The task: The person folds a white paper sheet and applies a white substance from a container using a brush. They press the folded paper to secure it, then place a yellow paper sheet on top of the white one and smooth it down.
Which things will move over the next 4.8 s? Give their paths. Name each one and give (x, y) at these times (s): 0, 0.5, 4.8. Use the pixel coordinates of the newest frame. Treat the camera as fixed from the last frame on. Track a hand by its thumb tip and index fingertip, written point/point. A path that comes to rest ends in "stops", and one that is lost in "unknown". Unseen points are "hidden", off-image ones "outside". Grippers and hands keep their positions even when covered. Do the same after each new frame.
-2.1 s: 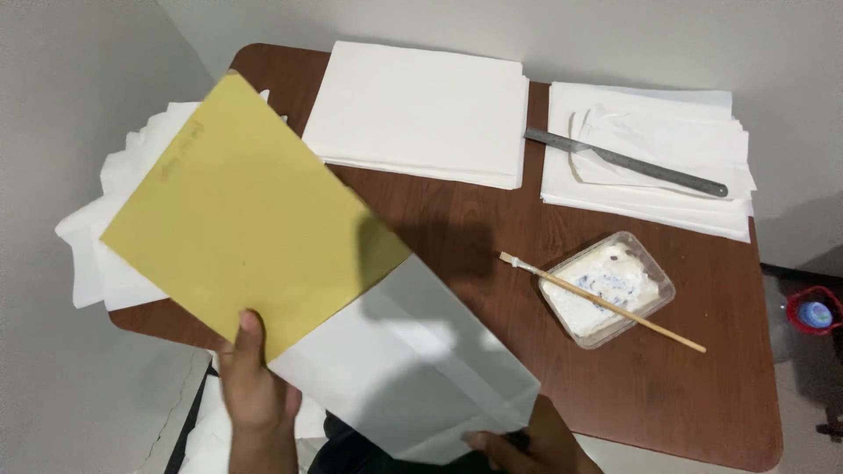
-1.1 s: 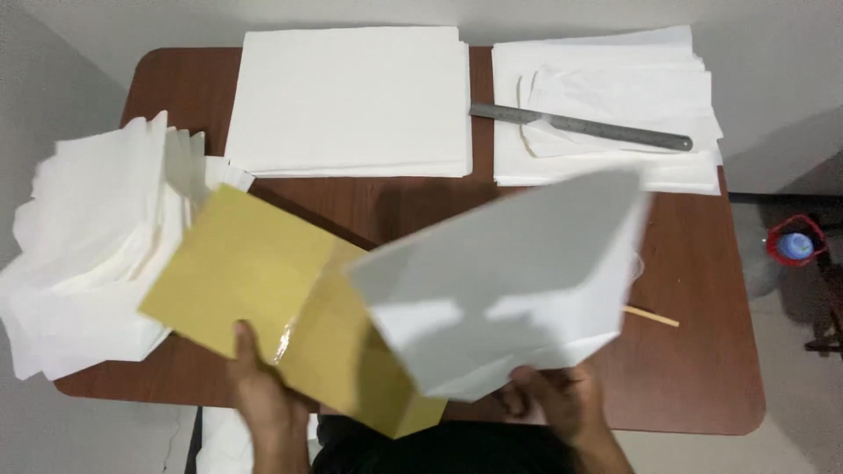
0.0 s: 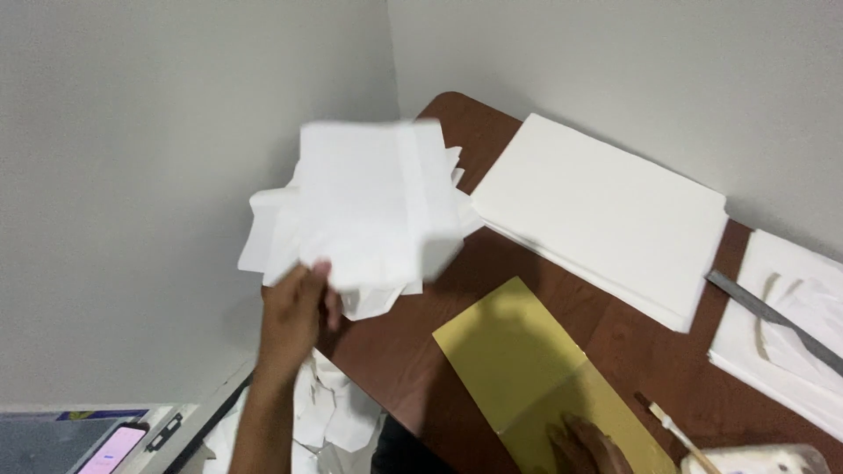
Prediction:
folded white paper bag: (377, 204) (394, 182) (390, 180)
left hand: (328, 262)/(331, 316) (339, 211)/(303, 246) outside
right hand: (552, 454)/(550, 431) (557, 466)/(554, 439) outside

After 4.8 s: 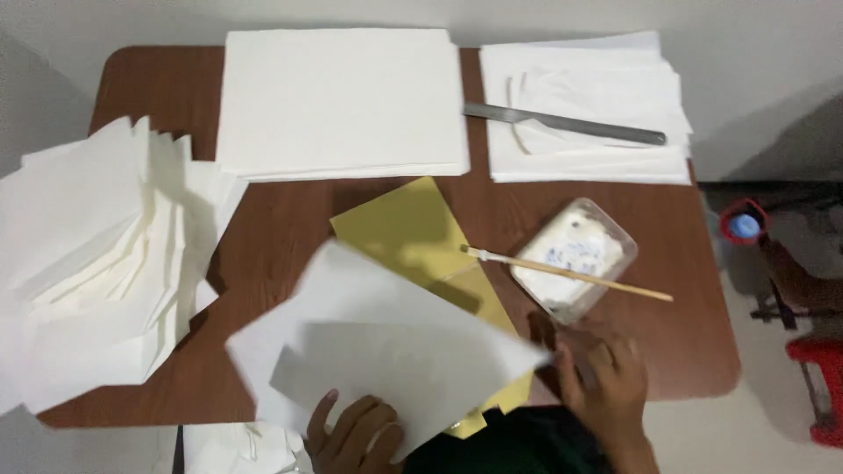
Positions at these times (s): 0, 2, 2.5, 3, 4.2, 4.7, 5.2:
yellow cardboard template: (441, 279) (694, 240) (781, 193) (652, 223) (431, 237) (436, 243) (436, 244)
white paper sheet: (375, 349) (361, 288) (413, 284) (397, 318) (429, 322) stops
left hand: (382, 428)/(394, 439) (412, 399)/(386, 388) (416, 369)/(408, 328) (405, 377)/(387, 325) (373, 333)/(358, 293) stops
right hand: (561, 345)/(566, 337) (826, 370)/(793, 376) (815, 330)/outside (693, 326)/(808, 325) (479, 355)/(471, 324) stops

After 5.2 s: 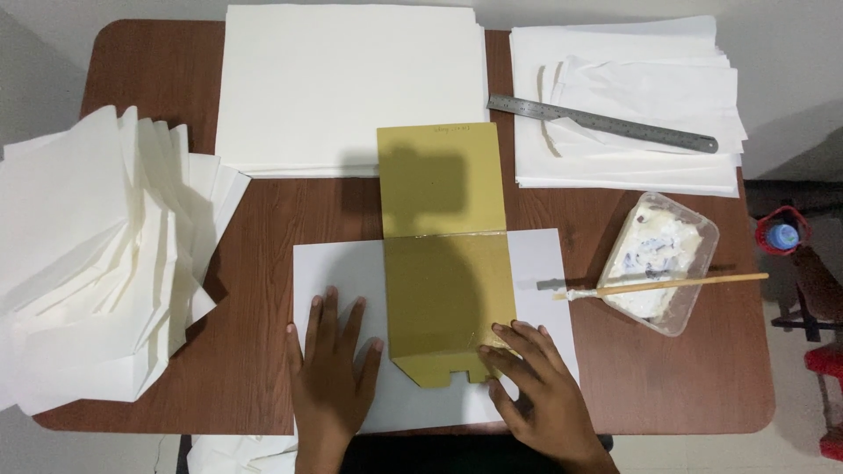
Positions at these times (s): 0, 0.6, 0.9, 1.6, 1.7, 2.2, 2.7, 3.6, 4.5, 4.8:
white paper sheet: (435, 336) (435, 336) (435, 336) (435, 336) (435, 336) (435, 336) (435, 336) (456, 339) (464, 332) (466, 333)
left hand: (375, 343)/(360, 301) (376, 343)/(359, 301) (376, 341)/(359, 301) (369, 343)/(351, 308) (369, 343)/(351, 307) (373, 344)/(352, 310) (227, 441)/(254, 442) (490, 442)/(476, 447) (462, 366)/(458, 280) (463, 378)/(465, 286)

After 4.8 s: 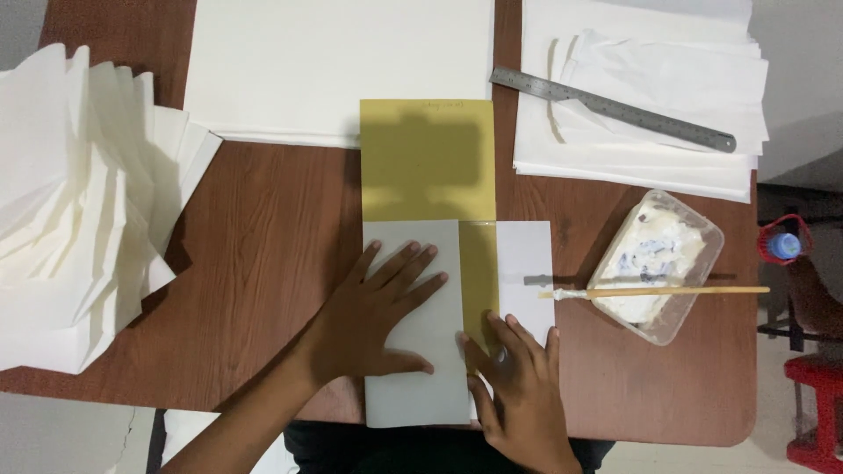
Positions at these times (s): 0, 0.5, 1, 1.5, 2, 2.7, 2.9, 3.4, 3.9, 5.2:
white paper sheet: (444, 323) (441, 323) (445, 323) (448, 323) (447, 325) (430, 325) (430, 326) (428, 321) (428, 315) (425, 324)
left hand: (435, 371)/(445, 276) (415, 292)/(440, 268) (426, 302)/(438, 268) (426, 312)/(443, 256) (427, 311)/(443, 256) (426, 313)/(445, 237) (426, 311)/(436, 222) (427, 325)/(438, 225) (422, 343)/(449, 238) (424, 346)/(449, 242)
right hand: (475, 379)/(465, 337) (450, 389)/(430, 359) outside/(351, 425) (536, 375)/(570, 346) (495, 390)/(547, 340) (479, 412)/(456, 375) (444, 438)/(445, 377) (478, 352)/(469, 304) (460, 362)/(462, 302) (467, 321)/(470, 268)

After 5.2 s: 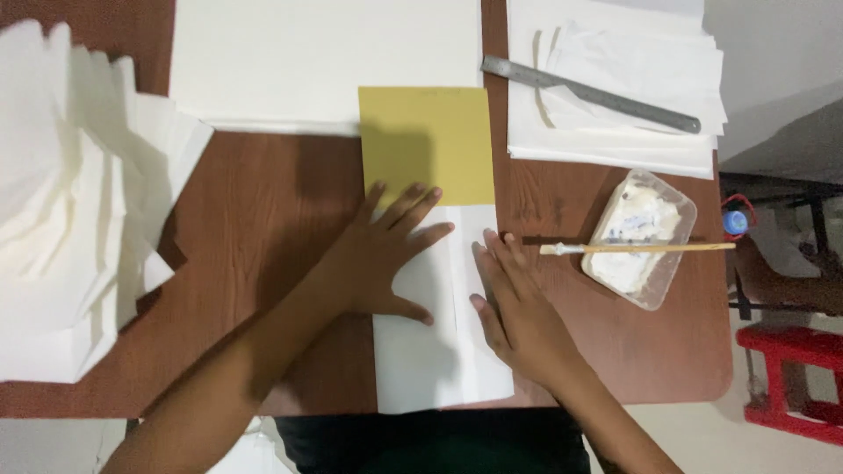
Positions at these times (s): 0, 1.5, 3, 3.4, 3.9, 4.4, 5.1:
white paper sheet: (437, 305) (428, 307) (403, 325) (401, 325) (375, 280) stops
wooden-handled brush: (637, 248) (637, 248) (637, 248) (640, 248) outside (838, 220) (788, 261)
left hand: (434, 329)/(453, 226) (423, 339)/(447, 225) (396, 359)/(388, 240) (411, 298)/(400, 227) (575, 286)/(595, 222) (610, 286)/(622, 212) (615, 281)/(607, 176)
right hand: (477, 299)/(476, 249) (427, 400)/(423, 324) (495, 337)/(508, 307) (607, 263)/(609, 243) outside (767, 197)/(743, 199) (705, 218)/(701, 211)

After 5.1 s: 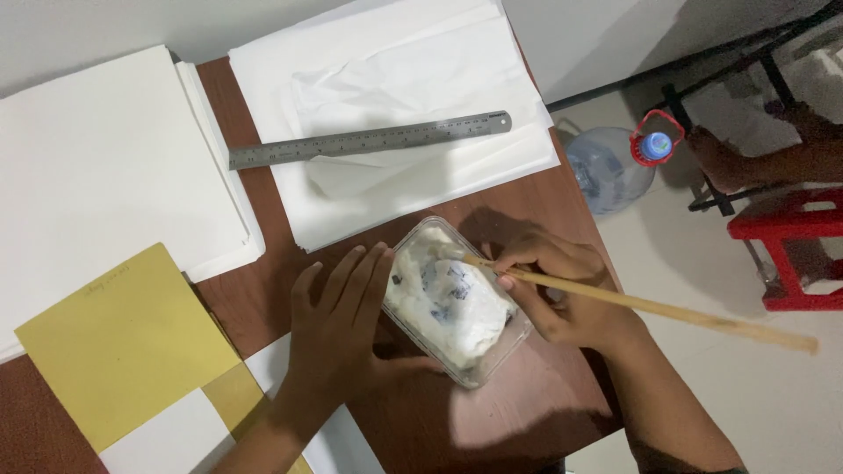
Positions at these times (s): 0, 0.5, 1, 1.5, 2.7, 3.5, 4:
wooden-handled brush: (613, 298) (635, 284) (633, 289) (638, 309) (617, 290) (629, 279) (610, 256)
right hand: (500, 278)/(494, 269) (505, 286)/(510, 287) (510, 284)/(514, 285) (509, 282)/(513, 283) (497, 282)/(502, 281) (509, 292)/(513, 290) (511, 291)/(513, 298)

